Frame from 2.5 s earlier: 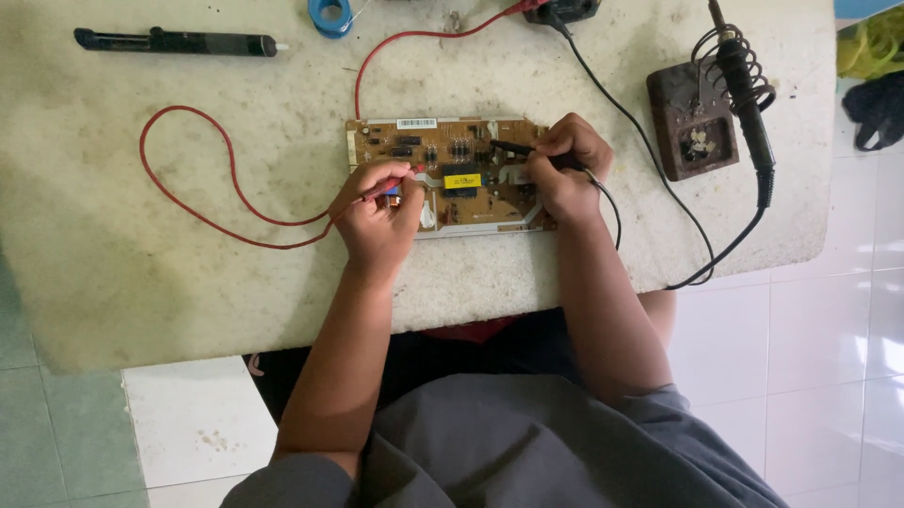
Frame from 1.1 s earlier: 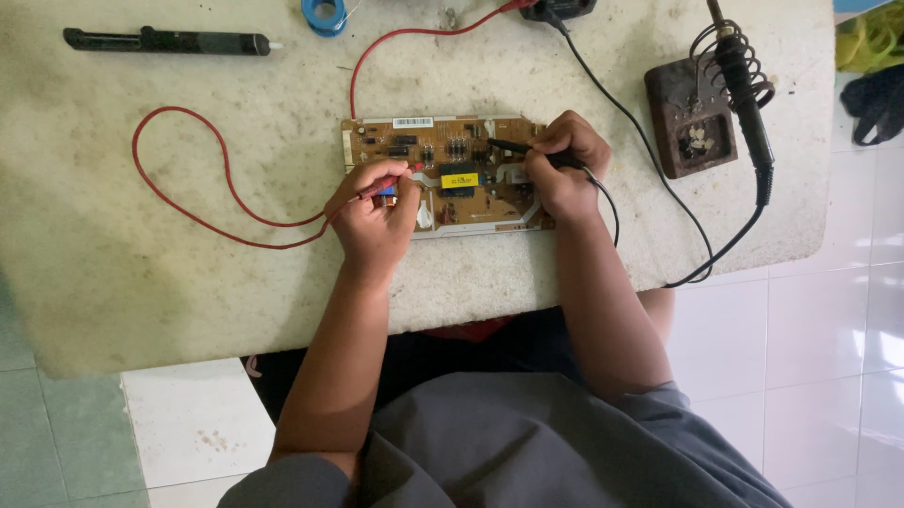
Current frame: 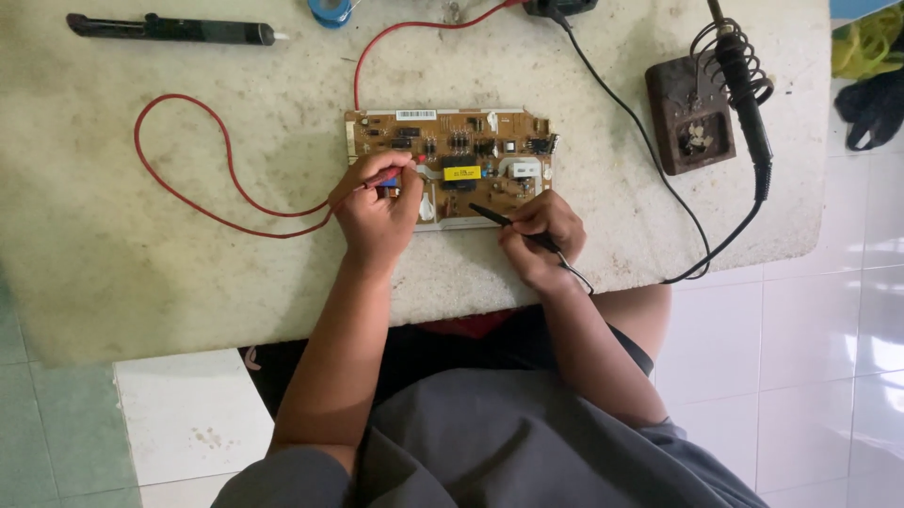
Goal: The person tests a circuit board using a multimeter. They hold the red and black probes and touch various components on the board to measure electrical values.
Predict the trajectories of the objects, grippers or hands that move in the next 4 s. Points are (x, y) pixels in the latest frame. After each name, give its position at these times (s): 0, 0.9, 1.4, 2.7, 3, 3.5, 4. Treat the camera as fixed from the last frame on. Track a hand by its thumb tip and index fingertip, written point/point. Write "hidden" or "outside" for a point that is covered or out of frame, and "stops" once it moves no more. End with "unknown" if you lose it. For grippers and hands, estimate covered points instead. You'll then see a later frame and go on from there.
red multimeter probe: (384, 176) (385, 176) (385, 175) (385, 174) (384, 175) (378, 193) (343, 236)
left hand: (407, 159)/(408, 163) (408, 161)/(408, 162) (408, 161)/(407, 163) (408, 161)/(408, 162) (408, 160)/(408, 164) (403, 182)/(398, 186) (364, 220)/(359, 227)

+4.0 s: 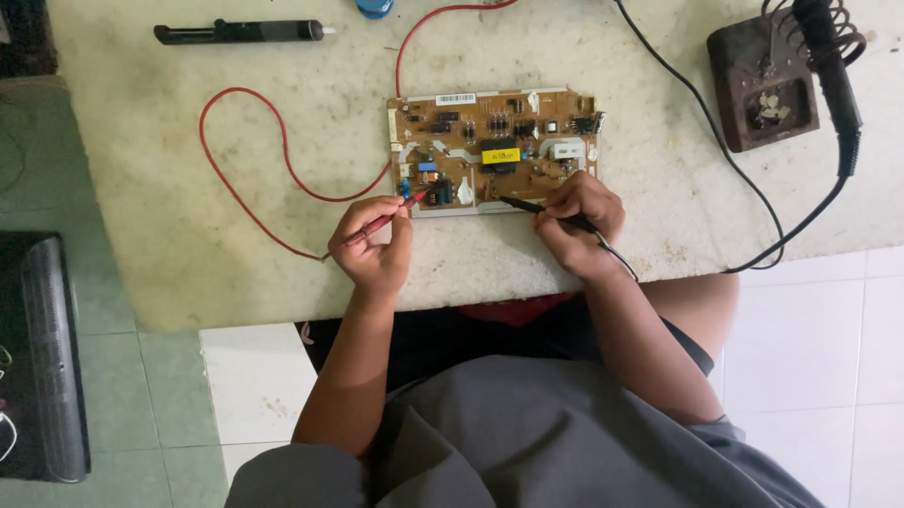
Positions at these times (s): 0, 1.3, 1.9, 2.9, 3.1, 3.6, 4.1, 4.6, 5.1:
red multimeter probe: (381, 220) (361, 223) (365, 222) (315, 142) (325, 137) (315, 134) (317, 134) (322, 140) (341, 140)
black multimeter probe: (549, 212) (596, 193) (613, 191) (671, 143) (668, 130) (673, 124) (673, 124) (662, 119) (497, 166)
left hand: (402, 205)/(396, 211) (385, 207)/(374, 214) (390, 208)/(379, 214) (346, 137)/(329, 141) (346, 131)/(330, 134) (336, 125)/(317, 127) (339, 124)/(320, 126) (349, 130)/(330, 133) (371, 138)/(354, 135)
right hand: (538, 211)/(555, 220) (605, 197)/(624, 199) (630, 196)/(640, 191) (689, 150)/(696, 143) (691, 136)/(695, 131) (697, 131)/(697, 122) (698, 127)/(699, 117) (686, 130)/(687, 118) (490, 174)/(508, 179)

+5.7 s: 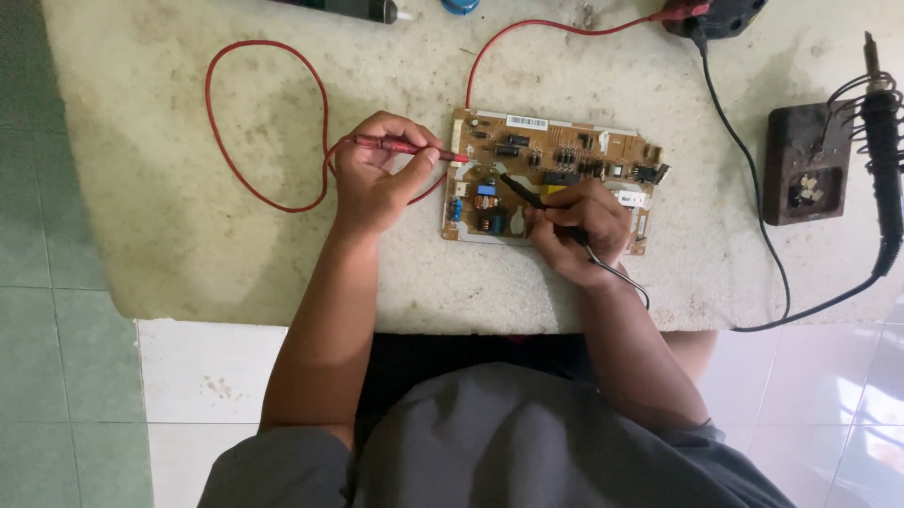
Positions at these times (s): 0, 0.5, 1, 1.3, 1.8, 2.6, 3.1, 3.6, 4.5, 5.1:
black multimeter probe: (544, 207) (541, 207) (543, 206) (543, 207) (542, 206) (542, 207) (615, 212) (610, 133) (551, 154) (550, 154)
left hand: (440, 151)/(424, 145) (447, 160)/(436, 156) (448, 158)/(444, 156) (450, 156)/(443, 155) (450, 156)/(442, 158) (439, 143)/(425, 143) (433, 141)/(418, 141) (431, 137)/(422, 133) (440, 133)/(428, 135) (442, 135)/(429, 137)
right hand: (537, 208)/(550, 220) (537, 207)/(550, 220) (537, 207)/(549, 220) (536, 206)/(549, 219) (536, 206)/(548, 219) (536, 207)/(547, 220) (617, 223)/(617, 221) (605, 139)/(608, 135) (534, 156)/(547, 160) (532, 154)/(545, 161)

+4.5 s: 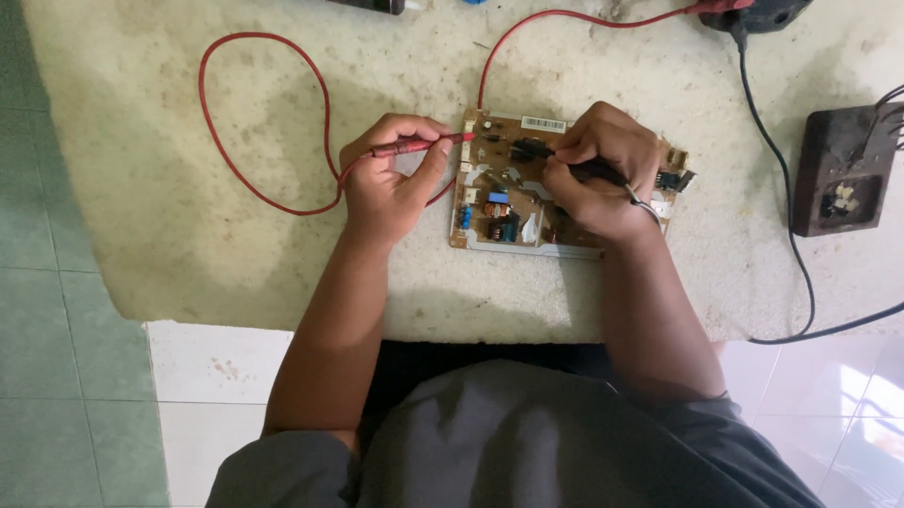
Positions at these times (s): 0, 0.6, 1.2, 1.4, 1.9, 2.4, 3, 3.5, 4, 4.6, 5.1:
red multimeter probe: (420, 144) (421, 146) (422, 146) (423, 146) (423, 147) (423, 148) (422, 148) (422, 148) (497, 199) stops
black multimeter probe: (568, 159) (567, 160) (568, 159) (567, 160) (567, 158) (568, 159) (568, 159) (635, 168) (644, 194) (622, 183) (621, 182)
left hand: (449, 137)/(436, 140) (451, 139)/(438, 142) (452, 139)/(438, 142) (454, 137)/(439, 143) (454, 140)/(440, 143) (455, 139)/(441, 143) (455, 138)/(442, 144) (452, 142)/(438, 145) (527, 191)/(521, 194) stops
right hand: (549, 160)/(564, 166) (548, 159)/(562, 167) (549, 159)/(563, 167) (550, 158)/(563, 168) (551, 157)/(563, 166) (551, 157)/(563, 167) (549, 157)/(562, 167) (610, 167)/(630, 170) (625, 189)/(645, 198) (606, 175)/(619, 188) (607, 174)/(619, 189)

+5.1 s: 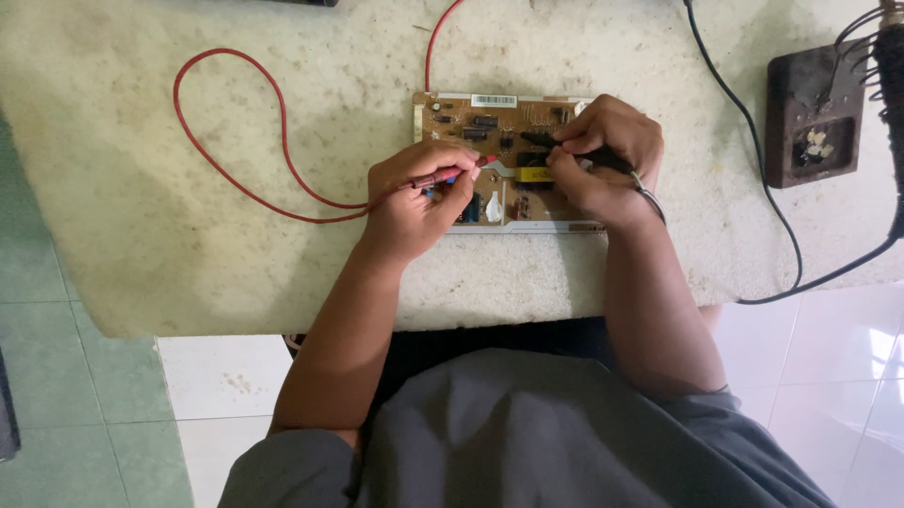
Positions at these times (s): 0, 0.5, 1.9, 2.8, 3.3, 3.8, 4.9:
red multimeter probe: (449, 174) (454, 172) (455, 172) (454, 172) (453, 172) (460, 159) (457, 155)
left hand: (475, 163)/(472, 169) (478, 163)/(478, 168) (478, 164)/(479, 169) (480, 163)/(479, 169) (480, 160)/(481, 168) (477, 147)/(480, 151) (477, 144)/(479, 144)

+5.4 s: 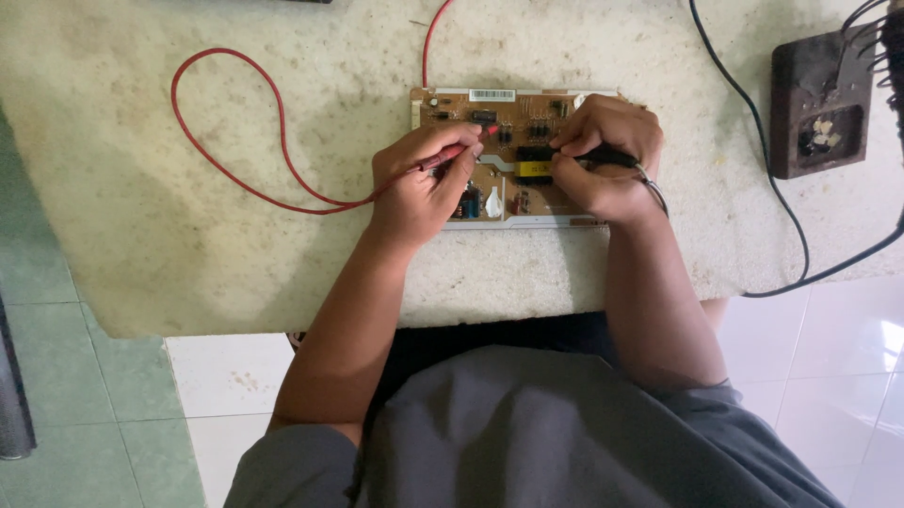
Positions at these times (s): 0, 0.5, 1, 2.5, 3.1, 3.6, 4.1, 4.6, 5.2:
red multimeter probe: (455, 151) (454, 151) (454, 152) (464, 161) (486, 165) stops
black multimeter probe: (578, 154) (577, 153) (577, 154) (615, 136) (614, 136) (613, 137) (613, 137) (613, 137) (610, 152)
left hand: (477, 141)/(476, 142) (475, 141)/(476, 142) (474, 141)/(476, 143) (485, 158)/(484, 153) (507, 165)/(510, 159) stops
right hand: (559, 151)/(574, 163) (558, 150)/(573, 161) (559, 151)/(572, 161) (599, 139)/(619, 146) (601, 139)/(618, 148) (598, 139)/(616, 147) (599, 140)/(614, 146) (598, 140)/(616, 147) (602, 154)/(618, 164)

